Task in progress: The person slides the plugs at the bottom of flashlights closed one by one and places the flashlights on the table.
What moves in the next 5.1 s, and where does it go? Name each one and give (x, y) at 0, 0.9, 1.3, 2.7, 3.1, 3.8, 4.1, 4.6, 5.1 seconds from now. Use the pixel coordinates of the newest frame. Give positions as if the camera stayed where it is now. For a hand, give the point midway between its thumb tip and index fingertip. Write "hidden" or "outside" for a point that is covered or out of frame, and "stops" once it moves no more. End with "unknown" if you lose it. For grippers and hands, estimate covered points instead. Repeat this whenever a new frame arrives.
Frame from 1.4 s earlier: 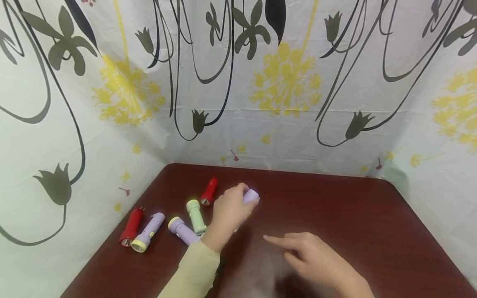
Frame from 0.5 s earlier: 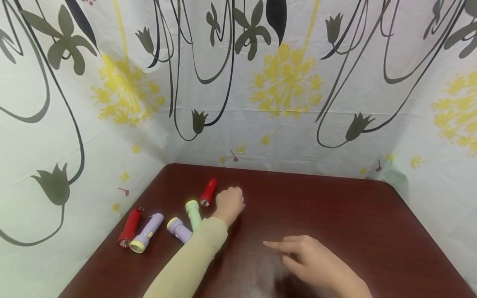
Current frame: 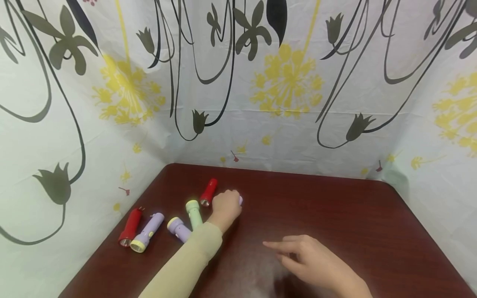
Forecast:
purple flashlight with yellow rim: (233, 206) (230, 200) (231, 195) stops
purple flashlight with yellow rim: (182, 232) (182, 232) (182, 232) (181, 232) (181, 233) (181, 240) (179, 241) (183, 237) (196, 218)
left hand: (243, 208) (239, 210) (239, 201) (200, 234) (198, 240) (195, 246) (194, 244) (201, 238) (208, 217)

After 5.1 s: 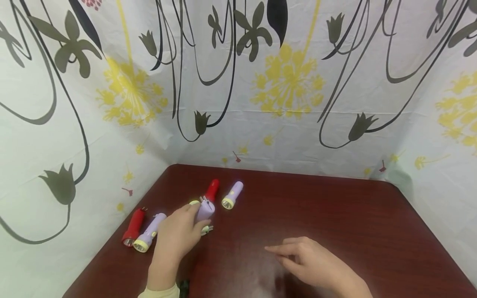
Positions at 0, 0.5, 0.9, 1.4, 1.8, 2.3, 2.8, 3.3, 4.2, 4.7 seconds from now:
purple flashlight with yellow rim: (198, 218) (206, 213) (206, 214) (210, 216) (215, 216) (218, 221) (227, 217) (239, 223) (243, 227) (243, 227)
left hand: (210, 217) (217, 206) (218, 207) (224, 208) (229, 206) (231, 213) (240, 206) (254, 216) (259, 219) (258, 220)
right hand: (277, 255) (277, 255) (276, 255) (275, 254) (272, 249) (271, 249) (273, 239) stops

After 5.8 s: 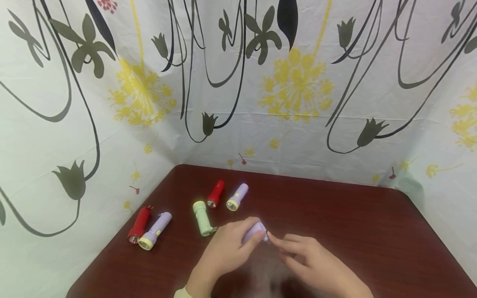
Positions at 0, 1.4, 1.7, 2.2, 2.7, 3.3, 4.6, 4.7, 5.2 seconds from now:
purple flashlight with yellow rim: (250, 236) (254, 243) (253, 243) (253, 244) (253, 244) (255, 245) (250, 230) (250, 229) (247, 235)
left hand: (267, 232) (274, 242) (272, 242) (273, 241) (272, 241) (274, 242) (263, 232) (263, 231) (249, 238)

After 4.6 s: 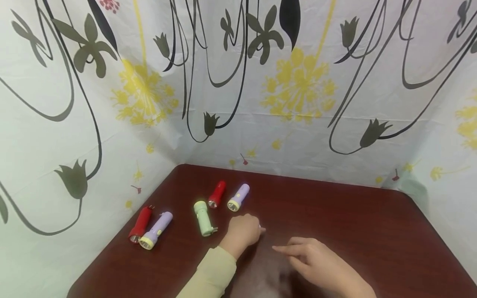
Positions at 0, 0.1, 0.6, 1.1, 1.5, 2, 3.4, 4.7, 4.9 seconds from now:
purple flashlight with yellow rim: (250, 231) (251, 230) (247, 236) (248, 232) (250, 223) (253, 209) (256, 202) stops
left hand: (263, 233) (264, 232) (250, 239) (248, 246) (253, 234) (258, 216) (262, 210) (259, 218) (244, 219)

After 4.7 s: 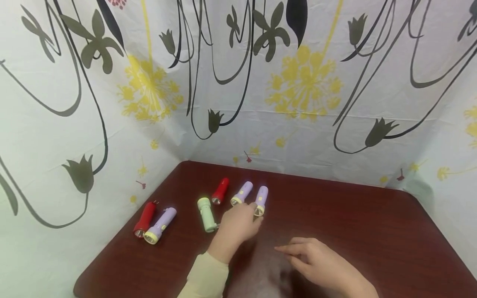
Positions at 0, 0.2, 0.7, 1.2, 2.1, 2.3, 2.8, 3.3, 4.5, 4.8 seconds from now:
light green flashlight: (206, 214) (206, 214) (206, 214) (206, 214) (208, 214) (209, 214) (221, 222) (241, 230) (251, 239) (251, 239)
left hand: (262, 216) (247, 216) (209, 226) (210, 236) (215, 226) (217, 227) (232, 225) (256, 233) (264, 249) (265, 249)
right hand: (285, 255) (286, 254) (288, 254) (287, 248) (281, 243) (277, 245) (273, 242) (276, 239) (284, 251) (285, 251)

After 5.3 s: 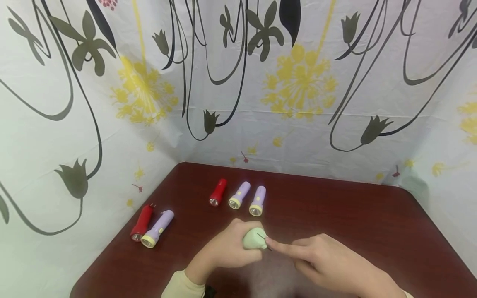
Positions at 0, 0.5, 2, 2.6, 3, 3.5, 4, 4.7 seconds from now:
light green flashlight: (250, 240) (257, 241) (260, 244) (260, 237) (267, 218) (279, 205) stops
left hand: (264, 249) (270, 251) (274, 251) (278, 223) (279, 202) (290, 196) (291, 199) (289, 195)
right hand: (287, 249) (295, 252) (289, 252) (300, 249) (297, 253) (298, 258) (302, 261) (297, 259)

